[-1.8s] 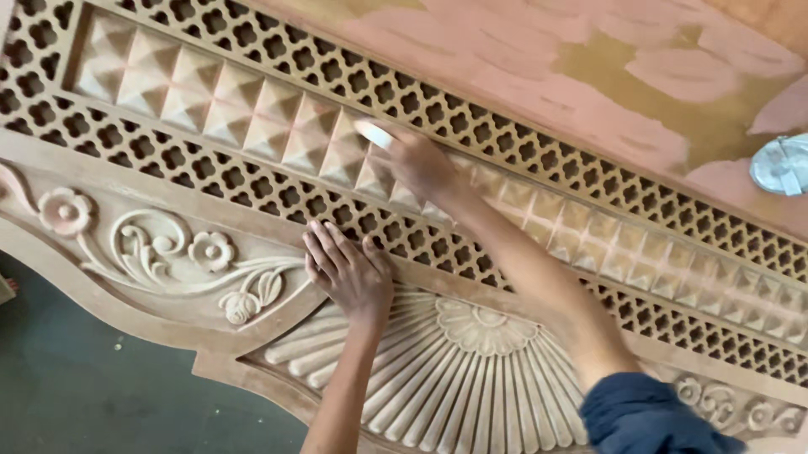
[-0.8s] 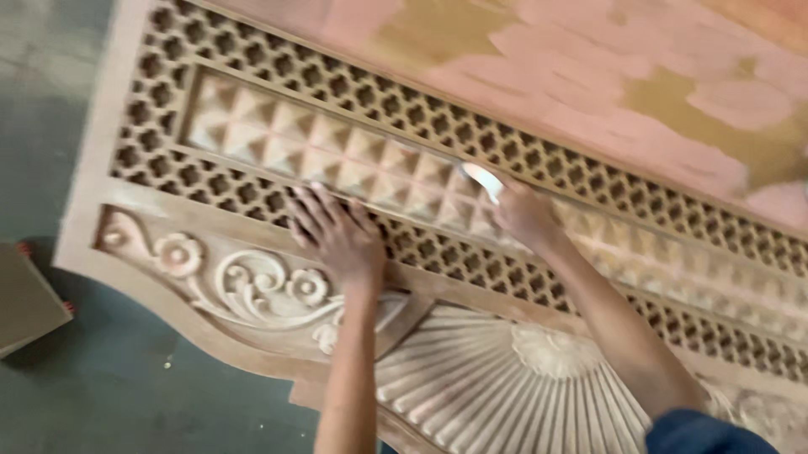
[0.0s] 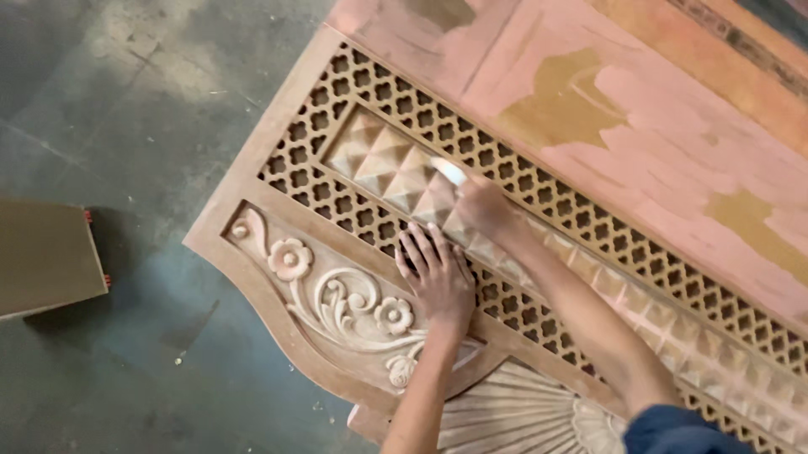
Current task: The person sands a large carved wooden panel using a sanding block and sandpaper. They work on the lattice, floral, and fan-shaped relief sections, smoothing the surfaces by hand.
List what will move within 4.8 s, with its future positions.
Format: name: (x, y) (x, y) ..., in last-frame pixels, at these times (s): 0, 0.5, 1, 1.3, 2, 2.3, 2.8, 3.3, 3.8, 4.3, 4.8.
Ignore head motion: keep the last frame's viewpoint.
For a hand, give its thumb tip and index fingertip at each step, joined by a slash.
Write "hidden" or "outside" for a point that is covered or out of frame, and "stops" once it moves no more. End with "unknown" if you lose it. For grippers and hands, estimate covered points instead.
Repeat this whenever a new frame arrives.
folded gray sandpaper piece: (444, 169) (428, 161) (384, 104) (381, 100) (383, 100) (413, 128) (480, 174) (439, 149) (413, 131) (493, 180) (520, 331)
left hand: (459, 251)/(433, 228) (461, 255)/(438, 229) (462, 253)/(439, 225) (460, 251)/(437, 224) (462, 252)/(437, 224) (459, 251)/(435, 224) (458, 250)/(436, 225) (455, 247)/(432, 223) (458, 251)/(433, 224) (458, 244)/(432, 222) (438, 254)/(414, 230)
right hand: (453, 186)/(448, 169) (427, 160)/(424, 157) (401, 107)/(397, 104) (390, 104)/(396, 109) (385, 105)/(400, 122) (412, 123)/(422, 141) (483, 177)/(498, 187) (450, 153)/(459, 162) (422, 130)/(426, 136) (495, 187)/(502, 189) (532, 344)/(529, 326)

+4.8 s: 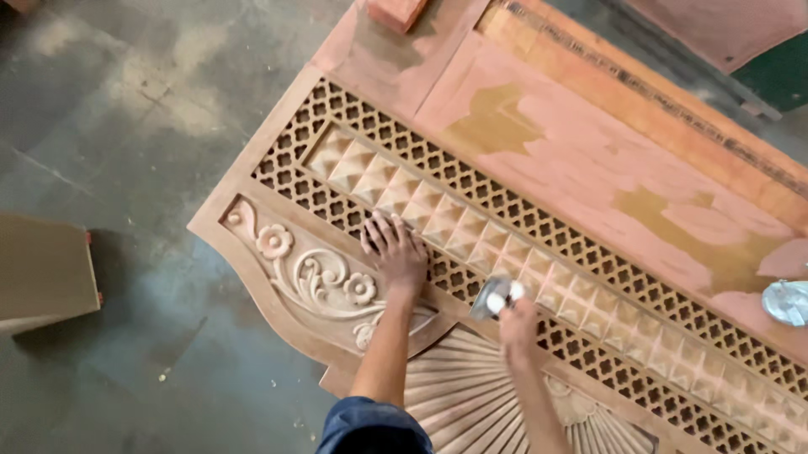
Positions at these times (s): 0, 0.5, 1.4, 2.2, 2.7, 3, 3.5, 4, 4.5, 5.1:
folded gray sandpaper piece: (490, 296) (470, 330) (385, 136) (446, 190) (491, 221) (459, 183) (473, 202) (520, 222) (571, 257) (609, 288)
left hand: (414, 233)/(393, 215) (462, 276)/(439, 254) (376, 142)/(394, 134) (433, 191)/(446, 191) (482, 221)/(496, 217) (458, 195)/(458, 187) (473, 210)/(486, 205) (510, 231)/(531, 226) (568, 259)/(574, 256) (600, 288)/(611, 285)
right hand: (501, 305)/(497, 292) (481, 332)/(483, 318) (458, 289)/(498, 290) (463, 274)/(496, 281) (468, 277)/(500, 284) (473, 273)/(507, 284) (471, 274)/(510, 284) (549, 349)/(569, 362) (559, 364)/(587, 374) (563, 367)/(588, 377)

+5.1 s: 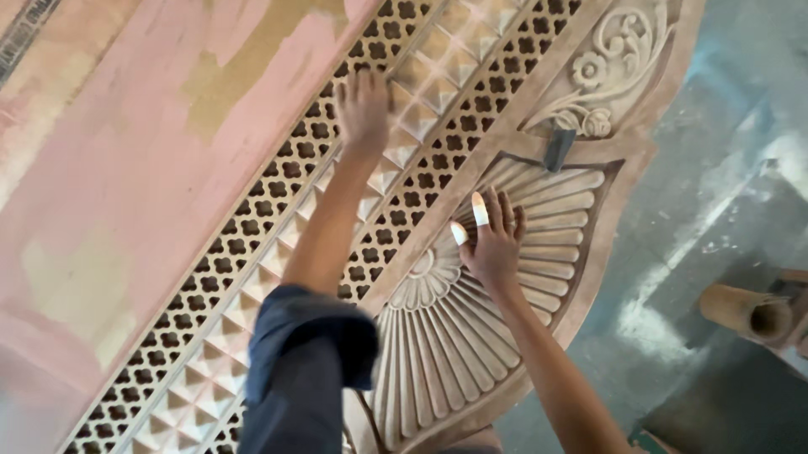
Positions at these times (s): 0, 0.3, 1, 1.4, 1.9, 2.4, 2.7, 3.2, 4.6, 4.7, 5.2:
folded gray sandpaper piece: (379, 83) (326, 169) (360, 103) (432, 4) outside (371, 127) (410, 66) outside outside outside outside
left hand: (378, 97)/(375, 78) (322, 166)/(319, 162) (366, 102)/(365, 86) (422, 24)/(429, 0) outside (365, 145)/(363, 113) (405, 88)/(407, 61) outside outside outside outside
right hand: (456, 228)/(477, 196) (456, 230)/(480, 197) (463, 226)/(489, 191) (463, 224)/(489, 192) (471, 220)/(496, 186) (481, 225)/(506, 190) (486, 227)/(511, 190) (505, 211)/(532, 170) outside outside outside

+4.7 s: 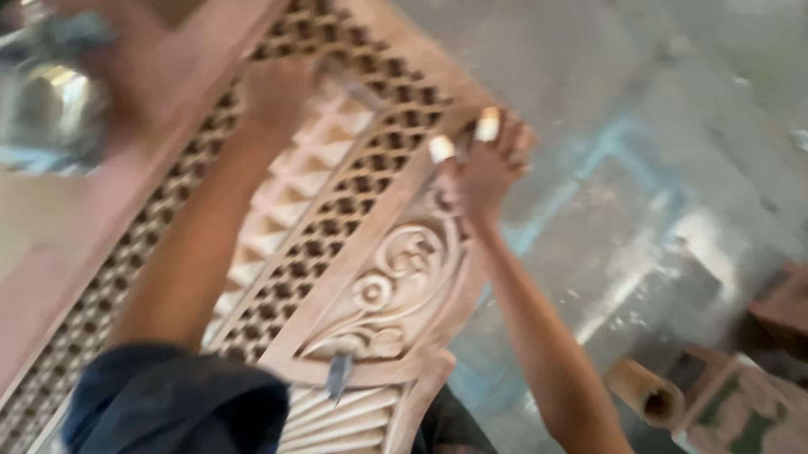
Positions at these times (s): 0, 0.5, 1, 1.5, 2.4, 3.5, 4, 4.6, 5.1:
folded gray sandpaper piece: (307, 69) (308, 75) hidden hidden (284, 163) (253, 139) (287, 128) (310, 139) (352, 116)
left hand: (318, 77)/(301, 78) (306, 98)/(287, 81) (128, 283)/(115, 277) (247, 367)/(258, 361) (263, 269)/(220, 268) (235, 276)/(196, 275) (239, 278)/(201, 277) (286, 253)/(242, 225) (311, 204)/(274, 176)
right hand: (441, 146)/(495, 114) (434, 154)/(482, 124) (443, 148)/(485, 121) (440, 148)/(492, 119) (303, 167)/(283, 161) (239, 183)/(226, 175) (287, 152)/(265, 141) (320, 152)/(294, 138) (356, 146)/(329, 127)

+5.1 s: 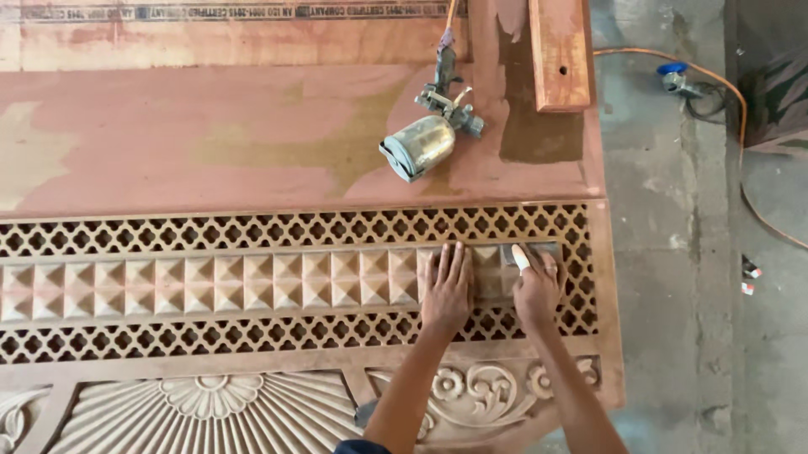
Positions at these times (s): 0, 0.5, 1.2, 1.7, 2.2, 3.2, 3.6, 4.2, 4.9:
folded gray sandpaper piece: (526, 255) (515, 253) (473, 237) (508, 236) (539, 223) (540, 226) (535, 223) (488, 232) (383, 239)
left hand: (464, 279)/(461, 246) (478, 271)/(464, 241) (467, 260)/(486, 236) (513, 275)/(528, 243) (513, 255)/(541, 223) (516, 243)/(548, 226) (515, 245)/(549, 219) (474, 241)/(481, 229) (388, 260)/(389, 239)
right hand: (511, 271)/(507, 248) (517, 265)/(516, 252) (568, 257)/(599, 242) (561, 252)/(593, 234) (559, 248)/(598, 231) (557, 256)/(595, 230) (553, 252)/(591, 228) (559, 246)/(594, 227) (543, 248)/(580, 237)

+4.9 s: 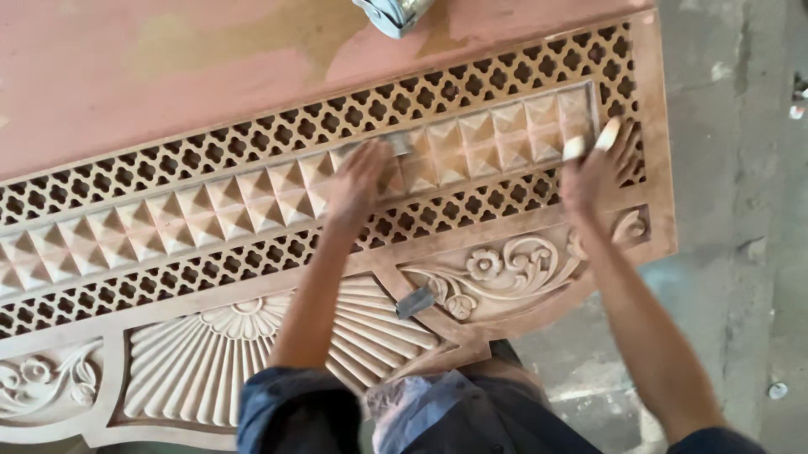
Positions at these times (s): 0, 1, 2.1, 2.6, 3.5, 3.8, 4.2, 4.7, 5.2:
folded gray sandpaper piece: (383, 148) (357, 152) (215, 178) (186, 182) (179, 184) (246, 172) (221, 181) (210, 178) (211, 182)
left hand: (392, 172)/(390, 147) (369, 171)/(375, 150) (231, 178)/(229, 158) (226, 193)/(203, 170) (209, 199)/(202, 190) (256, 193)/(252, 166) (235, 195)/(223, 170) (247, 196)/(251, 191) (247, 203)/(249, 198)
right hand: (574, 135)/(620, 116) (498, 151)/(553, 145) (491, 144)/(548, 140) (486, 149)/(535, 140) (357, 177)/(402, 154) (357, 176)/(403, 153) (359, 178)/(402, 154) (351, 180)/(389, 155) (348, 184)/(386, 157)

